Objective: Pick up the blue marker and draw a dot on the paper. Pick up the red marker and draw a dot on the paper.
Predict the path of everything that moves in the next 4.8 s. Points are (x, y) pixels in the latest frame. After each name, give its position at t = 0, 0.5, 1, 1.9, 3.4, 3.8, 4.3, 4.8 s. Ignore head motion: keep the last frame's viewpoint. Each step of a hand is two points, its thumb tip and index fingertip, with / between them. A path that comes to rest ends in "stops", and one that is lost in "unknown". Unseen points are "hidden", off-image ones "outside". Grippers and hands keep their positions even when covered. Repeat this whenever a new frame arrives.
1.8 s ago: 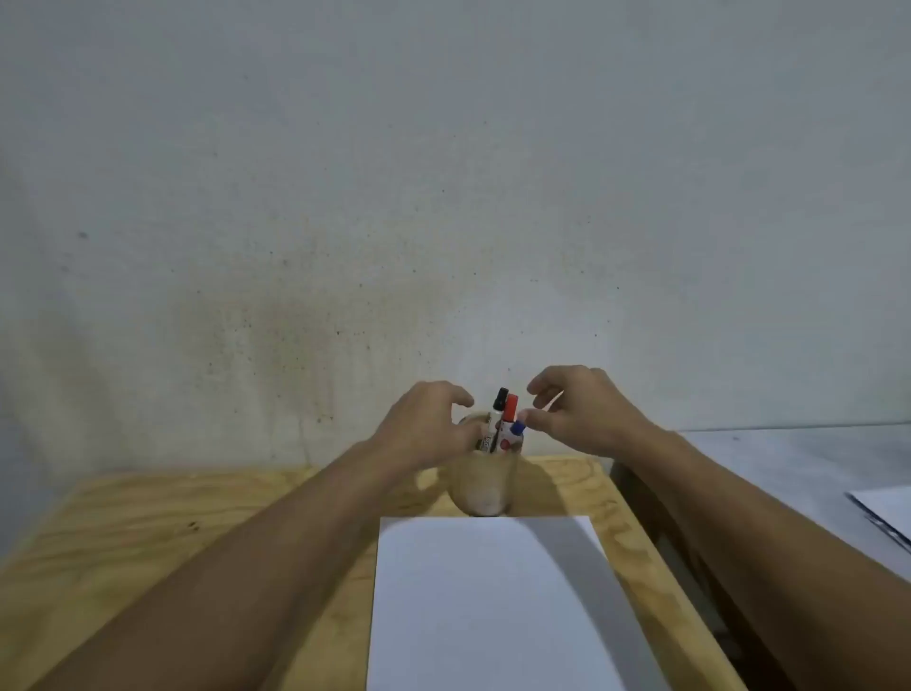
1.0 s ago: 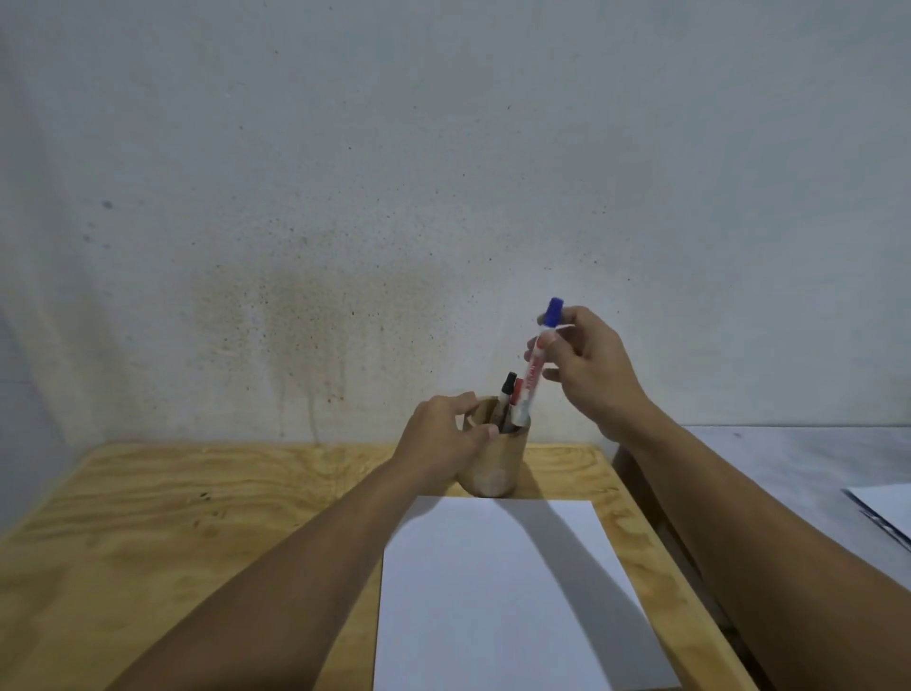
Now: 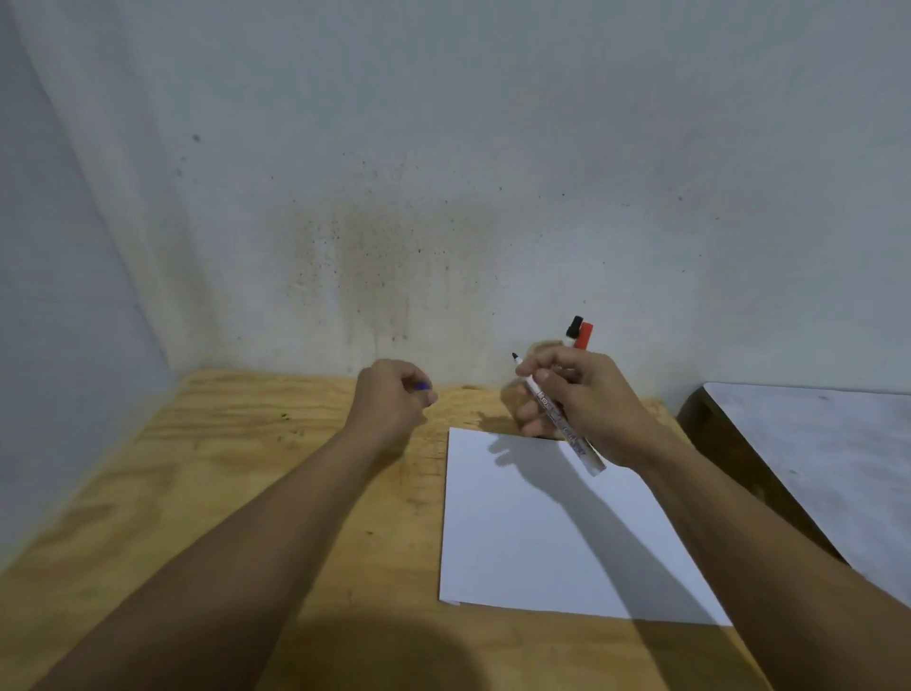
blue marker: (561, 417) (526, 381) (503, 403) (504, 411) (550, 372) (634, 299) (594, 353) (580, 360)
blue marker cap: (423, 386) (410, 425) (410, 425) (410, 425) (481, 388) (610, 364) (619, 329) (590, 348)
red marker cap: (584, 335) (584, 335) (584, 335) (584, 335) (584, 335) (584, 335) (584, 335) (595, 316)
left hand: (433, 398)/(431, 397) (414, 438)/(401, 410) (465, 490)/(452, 466) (464, 484)/(454, 447) (475, 390)/(480, 389) (530, 365)/(519, 351) (530, 388)/(541, 357) (517, 382)/(540, 355)
right hand: (541, 374)/(523, 379) (483, 391)/(478, 390) (466, 429)/(473, 427) (464, 435)/(470, 432) (515, 372)/(522, 380) (615, 305)/(604, 323) (589, 345)/(602, 325) (575, 327)/(586, 334)

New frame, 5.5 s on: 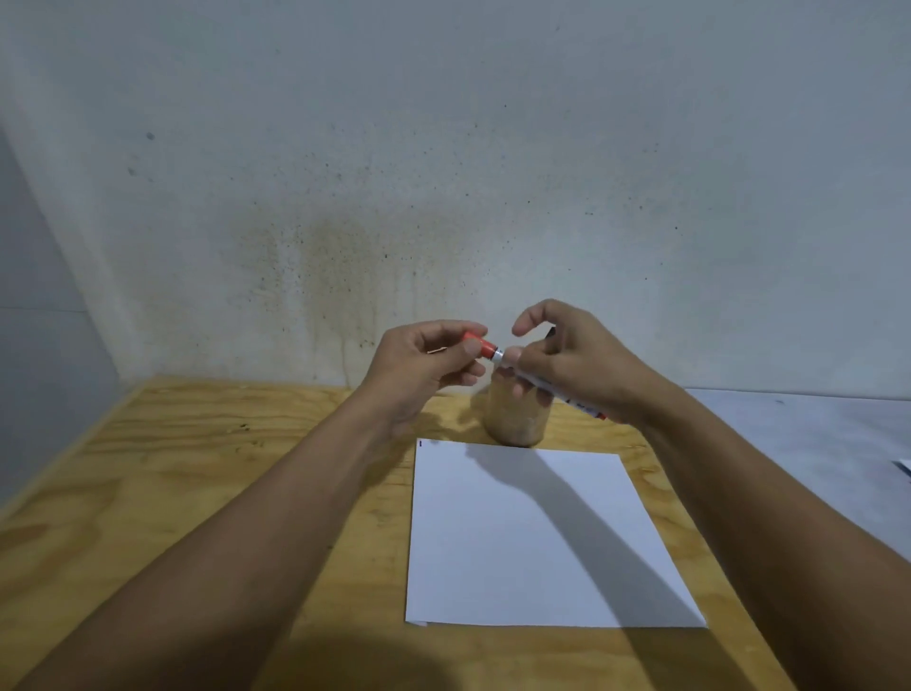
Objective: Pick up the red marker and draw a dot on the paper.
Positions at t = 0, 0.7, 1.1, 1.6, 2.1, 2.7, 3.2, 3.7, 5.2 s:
red marker: (541, 380) (508, 404) (483, 393) (476, 420) (477, 422) (473, 423) (474, 425) (494, 397) (601, 287)
red marker cap: (480, 345) (379, 424) (376, 429) (376, 429) (376, 429) (376, 429) (376, 429) (377, 429) (612, 340)
left hand: (476, 345)/(483, 333) (394, 430)/(383, 426) (425, 472)/(417, 452) (429, 485)/(419, 455) (428, 485)/(421, 455) (429, 487)/(420, 454) (429, 486)/(420, 453) (390, 428)/(384, 396) (495, 372)/(496, 347)
right hand: (506, 351)/(516, 336) (481, 413)/(468, 386) (446, 411)/(448, 416) (440, 439)/(448, 435) (439, 438)/(446, 437) (434, 439)/(443, 438) (435, 442)/(444, 441) (453, 405)/(462, 399) (603, 282)/(582, 301)

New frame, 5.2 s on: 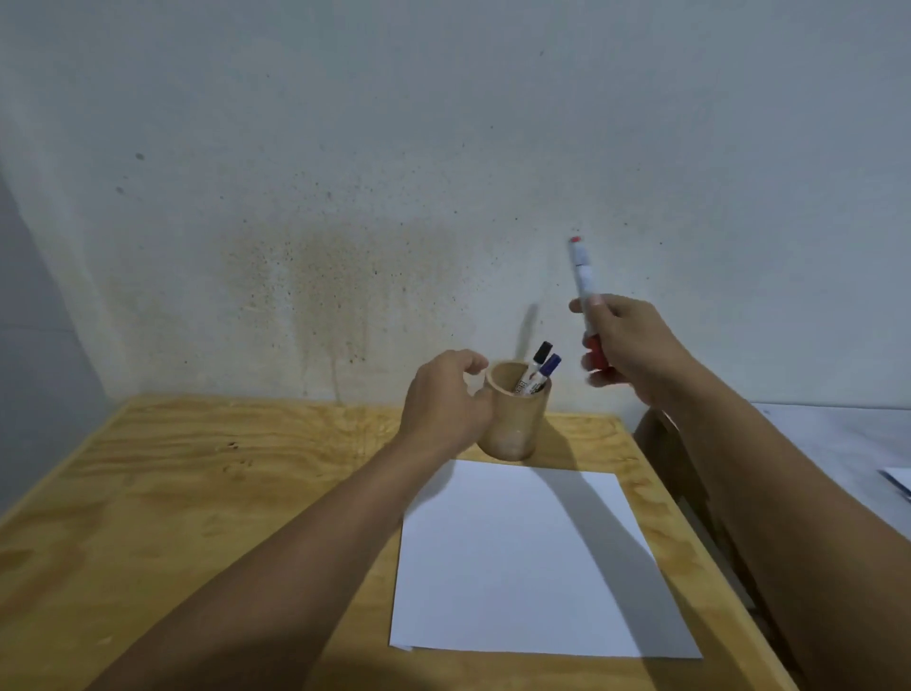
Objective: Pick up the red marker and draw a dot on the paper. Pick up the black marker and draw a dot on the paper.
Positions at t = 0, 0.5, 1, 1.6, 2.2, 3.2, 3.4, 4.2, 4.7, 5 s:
red marker: (588, 302) (528, 365) (526, 381) stops
black marker: (531, 369) hidden hidden (579, 278) (522, 376) (506, 388) (480, 415) (477, 435) stops
red marker cap: (599, 355) (543, 345) (529, 377) stops
black marker cap: (542, 352) hidden hidden (610, 221) (458, 340) (358, 444) stops
left hand: (485, 387)/(486, 362) (469, 425)/(497, 388) (494, 404)/(495, 389) (482, 402)/(494, 388) (449, 352)/(462, 335) (378, 454)/(365, 440) (381, 454)/(372, 435) (422, 499)/(415, 469) stops
right hand: (590, 298)/(570, 316) (521, 359)/(535, 341) (538, 349)/(537, 363) (601, 229)/(591, 223) (494, 360)/(488, 351) (458, 406)/(450, 397) (438, 433)/(439, 436) (434, 456)/(440, 452) (434, 458)/(442, 455) (436, 464)/(442, 459)

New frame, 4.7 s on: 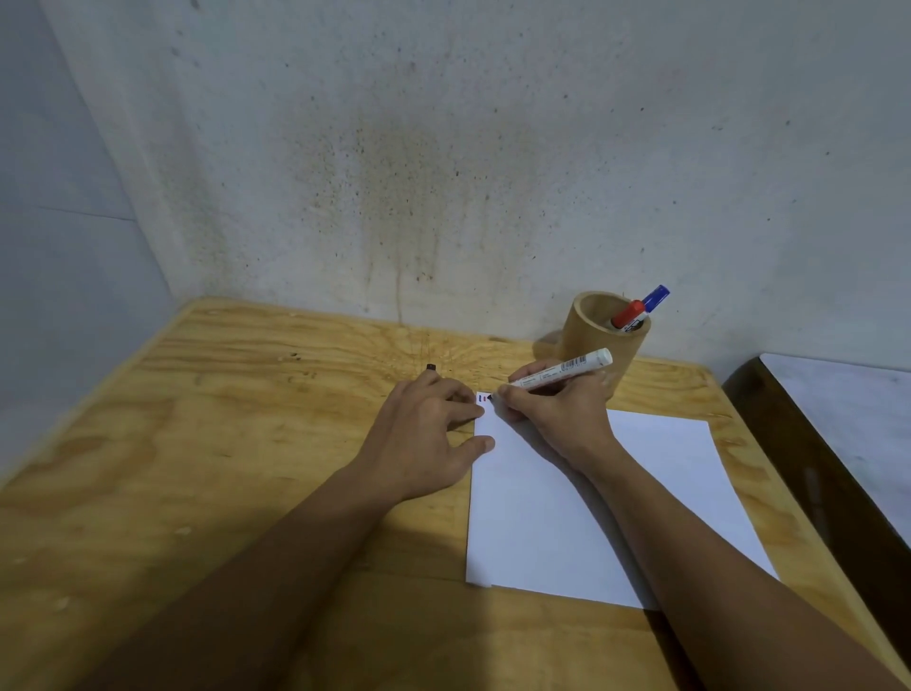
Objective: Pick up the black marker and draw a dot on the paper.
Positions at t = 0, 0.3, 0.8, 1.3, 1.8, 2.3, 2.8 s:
black marker: (555, 373) (556, 373) (579, 357) (607, 308) (650, 291) (727, 159) (634, 270)
black marker cap: (430, 368) (430, 368) (429, 373) (497, 334) (563, 318) hidden hidden
left hand: (495, 435)/(485, 402) (495, 436)/(485, 403) (448, 376)/(443, 345) (485, 342)/(491, 331) (548, 325)/(538, 307) (587, 331)/(586, 292) (540, 356)/(594, 299)
right hand: (507, 391)/(515, 389) (508, 397)/(515, 393) (526, 366)/(536, 355) (562, 307)/(563, 314) (600, 297)/(599, 307) (743, 177)/(716, 202) (668, 234)/(648, 228)

